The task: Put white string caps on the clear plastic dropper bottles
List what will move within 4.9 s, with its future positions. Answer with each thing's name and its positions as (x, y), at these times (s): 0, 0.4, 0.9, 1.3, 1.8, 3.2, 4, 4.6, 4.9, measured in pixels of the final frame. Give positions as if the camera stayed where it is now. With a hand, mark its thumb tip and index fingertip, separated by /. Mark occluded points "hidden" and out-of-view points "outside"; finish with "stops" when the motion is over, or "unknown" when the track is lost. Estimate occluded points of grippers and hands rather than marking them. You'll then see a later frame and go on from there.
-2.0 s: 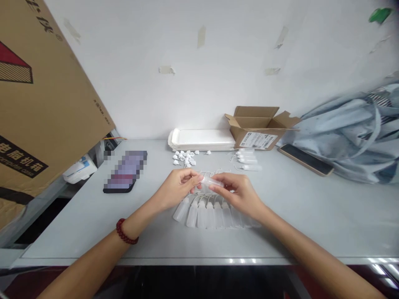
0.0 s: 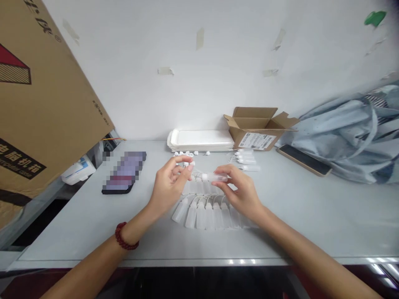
clear plastic dropper bottle: (215, 178) (212, 179) (211, 179) (211, 184) (210, 180) (209, 181) (249, 173) (253, 170) (253, 170)
white string cap: (204, 177) (202, 178) (200, 179) (201, 184) (200, 181) (200, 183) (242, 174) (246, 170) (246, 170)
left hand: (193, 167)/(192, 162) (205, 178)/(202, 192) (204, 178)/(201, 191) (204, 185)/(205, 194) (205, 180)/(201, 198) (204, 186)/(195, 198) (175, 165)/(176, 165) (175, 169)/(176, 166) (176, 168)/(177, 166)
right hand: (217, 181)/(215, 176) (219, 181)/(218, 182) (215, 186)/(211, 177) (214, 186)/(211, 184) (217, 183)/(211, 178) (213, 179)/(214, 188) (251, 171)/(257, 177) (256, 171)/(261, 169) (260, 173)/(266, 169)

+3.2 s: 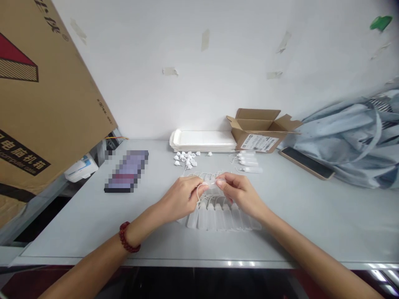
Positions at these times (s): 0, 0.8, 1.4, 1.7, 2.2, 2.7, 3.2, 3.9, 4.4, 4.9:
clear plastic dropper bottle: (214, 181) (253, 175) (256, 172) stops
white string cap: (204, 184) (245, 176) (249, 172) stops
clear plastic dropper bottle: (256, 223) (256, 223) (256, 223) (256, 223) (256, 223) (259, 208) (226, 181) (214, 188) (216, 192) (216, 191)
white string cap: hidden (176, 162) (176, 163) (177, 164) (176, 167) (174, 169) (201, 172) (206, 179) stops
left hand: (207, 186)/(198, 199) (177, 165)/(178, 165) (177, 169)/(178, 166) (178, 168)/(179, 166) (177, 169)/(183, 168) (174, 170)/(180, 168) (203, 177)/(201, 171) (208, 183)/(207, 178) stops
right hand: (216, 180)/(217, 189) (254, 173)/(259, 179) (258, 173)/(263, 171) (263, 175)/(269, 171) (259, 213)/(274, 222) (255, 205)/(270, 213) (223, 188)/(220, 185) (214, 191)/(204, 189) (217, 189)/(209, 190) (218, 188)/(210, 186)

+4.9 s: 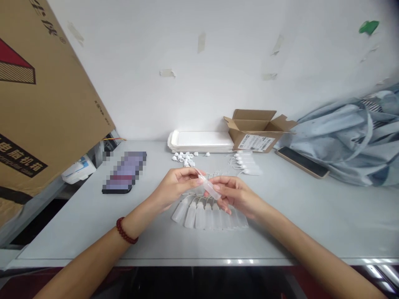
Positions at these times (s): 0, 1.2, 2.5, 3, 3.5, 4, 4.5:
clear plastic dropper bottle: (212, 190) (211, 184) (213, 185) (211, 182) stops
left hand: (204, 181)/(205, 177) (203, 181)/(206, 180) (208, 185)/(205, 193) (204, 179)/(201, 194) (208, 189)/(206, 184) (207, 187)/(208, 188) (205, 178)/(203, 193)

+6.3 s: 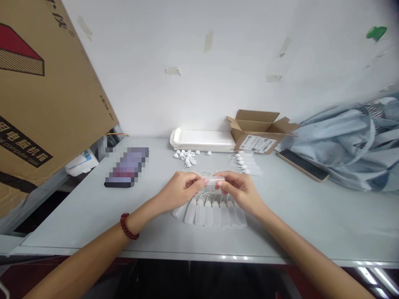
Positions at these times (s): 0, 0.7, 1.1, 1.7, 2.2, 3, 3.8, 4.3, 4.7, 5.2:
clear plastic dropper bottle: (215, 180) (215, 181) (215, 183) (216, 182) (250, 151) stops
white string cap: (205, 180) (206, 182) (207, 184) (207, 182) (242, 150) stops
clear plastic dropper bottle: (241, 216) (241, 216) (241, 216) (241, 216) (241, 216) (241, 216) (241, 216) (245, 212) (238, 170) (214, 178)
white string cap: hidden hidden hidden hidden hidden hidden (176, 161) (179, 163) (194, 172) (199, 173)
left hand: (207, 180)/(202, 193) (210, 186)/(205, 193) (208, 189)/(206, 190) (209, 187)/(205, 189) (173, 160)/(178, 156) (176, 164)/(181, 160) (174, 164)/(178, 164) (180, 165)/(183, 163) (199, 176)/(194, 171) (201, 174)/(200, 170)
right hand: (218, 182)/(213, 181) (220, 180)/(215, 183) (219, 178)/(224, 192) (219, 177)/(226, 191) (255, 153)/(253, 147) (254, 155)/(250, 147) (257, 157)/(257, 154) (241, 211)/(257, 218) (238, 162)/(242, 172) (214, 184)/(212, 182)

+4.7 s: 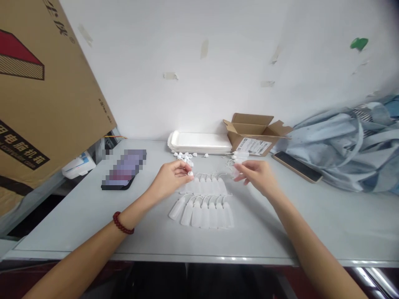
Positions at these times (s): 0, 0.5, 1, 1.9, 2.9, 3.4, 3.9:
clear plastic dropper bottle: (233, 172) (210, 180) (206, 184) stops
white string cap: (190, 174) (195, 174) (200, 177) stops
left hand: (195, 178)/(191, 173) (197, 176)/(197, 172) (201, 179)/(198, 176) (202, 181)/(196, 177) (201, 178)/(197, 177) (202, 182)/(199, 178) (202, 181)/(193, 167)
right hand: (234, 164)/(237, 174) (210, 185)/(208, 184) (210, 189)/(208, 195) (213, 185)/(217, 182) (212, 184)/(217, 183) (213, 184)/(217, 183) (214, 179)/(217, 182)

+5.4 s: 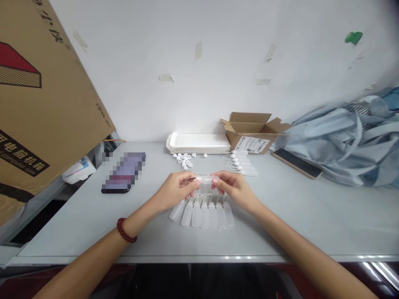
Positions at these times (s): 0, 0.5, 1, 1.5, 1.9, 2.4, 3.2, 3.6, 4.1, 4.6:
clear plastic dropper bottle: (207, 180) (206, 180) (207, 180) (208, 180) (208, 182) (209, 185) (240, 153) (244, 152) (241, 155) (241, 154)
white string cap: (198, 180) (196, 180) (198, 182) (199, 181) (199, 183) (201, 186) (232, 152) (236, 151) (234, 153) (234, 153)
left hand: (201, 182)/(200, 187) (199, 175)/(196, 192) (200, 184)/(200, 191) (202, 181)/(198, 196) (202, 183)/(193, 195) (203, 189)/(200, 196) (184, 167)/(185, 169) (186, 168)/(186, 169) (185, 169)/(185, 168) (188, 166)/(187, 164)
right hand: (212, 180)/(209, 182) (211, 185)/(207, 177) (213, 181)/(213, 187) (214, 178)/(209, 180) (211, 185)/(209, 189) (212, 181)/(221, 193) (243, 152)/(242, 155) (250, 152)/(247, 148) (246, 156)/(242, 152) (242, 157)/(243, 151)

